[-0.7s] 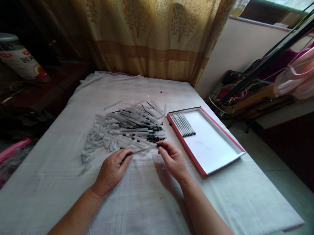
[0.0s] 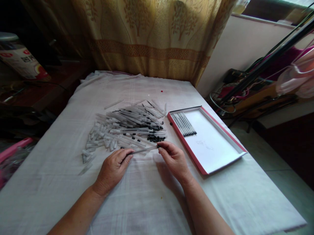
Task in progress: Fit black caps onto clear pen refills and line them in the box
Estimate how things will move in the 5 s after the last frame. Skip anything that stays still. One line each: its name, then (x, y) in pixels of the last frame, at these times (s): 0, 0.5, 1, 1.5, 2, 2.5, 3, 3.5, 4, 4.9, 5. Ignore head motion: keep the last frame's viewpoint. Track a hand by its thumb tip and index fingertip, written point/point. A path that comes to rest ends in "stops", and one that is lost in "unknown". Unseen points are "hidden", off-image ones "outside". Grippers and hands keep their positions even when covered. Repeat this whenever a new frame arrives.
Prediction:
left hand: (132, 156)/(134, 152) (132, 156)/(135, 152) (132, 156)/(134, 152) (132, 156)/(134, 152) (129, 154)/(129, 151) (130, 154)/(129, 152) (131, 154)/(131, 150) (131, 155)/(131, 153) (130, 154)/(131, 153) (101, 148)/(98, 134) (106, 141)/(103, 128)
right hand: (160, 148)/(156, 144) (160, 148)/(157, 151) (159, 151)/(155, 148) (159, 150)/(156, 148) (160, 148)/(158, 146) (158, 149)/(156, 147) (158, 150)/(155, 147) (156, 151)/(155, 149) stops

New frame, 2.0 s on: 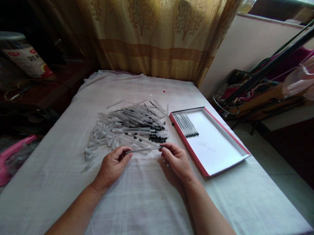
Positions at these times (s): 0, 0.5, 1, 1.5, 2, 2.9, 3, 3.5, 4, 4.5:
left hand: (131, 153)/(131, 151) (132, 154)/(131, 151) (133, 154)/(132, 150) (132, 155)/(132, 153) (132, 154)/(133, 153) (103, 147)/(100, 133) (108, 140)/(105, 127) (106, 140)/(110, 136) (114, 141)/(116, 139) (123, 154)/(124, 150)
right hand: (162, 148)/(159, 146) (160, 149)/(158, 147) (159, 150)/(157, 147) (158, 151)/(156, 149) (158, 150)/(157, 148) (156, 150)/(154, 148) (156, 150)/(155, 148) (159, 148)/(157, 146) stops

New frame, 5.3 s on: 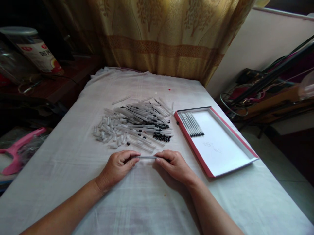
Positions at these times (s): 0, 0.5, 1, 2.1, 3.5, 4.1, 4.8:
clear pen barrel: (148, 157) (147, 155) (203, 119) (196, 122) (200, 123) stops
clear pen barrel: hidden hidden hidden hidden (145, 146) (136, 140) (134, 139)
thin black ink refill: hidden hidden hidden hidden hidden (156, 123) (174, 129)
left hand: (138, 158)/(140, 156) (138, 157)/(140, 153) (135, 151)/(136, 142) (135, 152)/(137, 143) (131, 153)/(135, 143) (127, 149)/(131, 142) (125, 147)/(127, 142)
right hand: (156, 159)/(152, 160) (157, 157)/(152, 158) (208, 123)/(207, 123) (202, 126)/(198, 122) (162, 149)/(160, 147) (166, 124)/(165, 121) (190, 126)/(189, 127)

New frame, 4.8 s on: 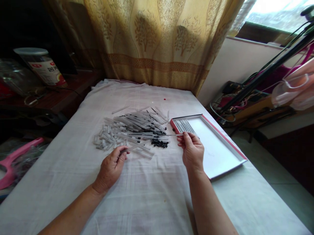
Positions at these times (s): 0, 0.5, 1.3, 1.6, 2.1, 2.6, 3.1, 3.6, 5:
clear pen barrel: (134, 146) (135, 147) (141, 154) (140, 152) (140, 150) (142, 152) (143, 152) (143, 152) (144, 155)
thin black ink refill: (171, 135) (166, 138) (146, 152) (143, 151) hidden hidden hidden hidden hidden
small black cap: hidden hidden hidden hidden (166, 145) (162, 148) (157, 150) (159, 149) (158, 155)
left hand: (126, 153)/(127, 149) (126, 154)/(128, 149) (132, 158)/(136, 154) (132, 158)/(136, 153) (132, 157)/(135, 152) (132, 158)/(136, 153) stops
right hand: (184, 132)/(184, 133) (182, 134)/(182, 135) (157, 145)/(148, 148) (159, 143)/(148, 148) (167, 148)/(165, 144) (164, 147)/(162, 146) (160, 151)/(156, 149) (160, 150)/(158, 147) (158, 151)/(159, 162)

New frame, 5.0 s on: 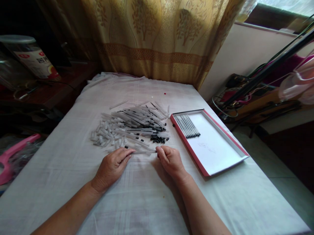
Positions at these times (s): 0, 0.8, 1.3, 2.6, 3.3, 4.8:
clear pen cap: hidden hidden hidden hidden (110, 147) (122, 145)
left hand: (130, 156)/(135, 151) (130, 155)/(135, 151) (131, 155)/(133, 147) (132, 156)/(132, 154) (114, 151)/(114, 148) (130, 145)/(128, 144)
right hand: (157, 147)/(158, 158) (157, 150)/(154, 150) (158, 148)/(156, 147) (155, 148)/(155, 149) (156, 150)/(154, 150) (151, 154)/(146, 151)

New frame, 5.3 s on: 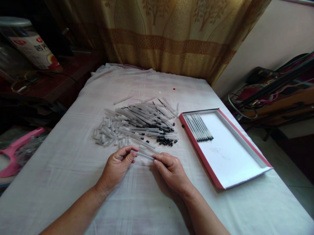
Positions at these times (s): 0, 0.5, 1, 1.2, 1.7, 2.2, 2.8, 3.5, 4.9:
clear pen barrel: (145, 155) (144, 155) (148, 145) (202, 121) (204, 124) (205, 124) (208, 127) stops
clear pen barrel: hidden hidden hidden hidden hidden hidden (164, 134) (170, 141) (124, 145)
left hand: (138, 153)/(138, 151) (138, 151)/(137, 150) (134, 147)/(134, 140) (135, 148)/(134, 140) (137, 151)/(137, 144) (137, 152)/(137, 144) (136, 152)/(137, 145) (137, 155)/(138, 146) (120, 151)/(122, 146)
right hand: (154, 161)/(147, 159) (152, 160)/(146, 159) (164, 151)/(158, 149) (204, 128)/(202, 126) (208, 125)/(206, 124) (209, 127)/(206, 124) (176, 135)/(173, 133) (185, 141)/(181, 139) (167, 135)/(165, 134)

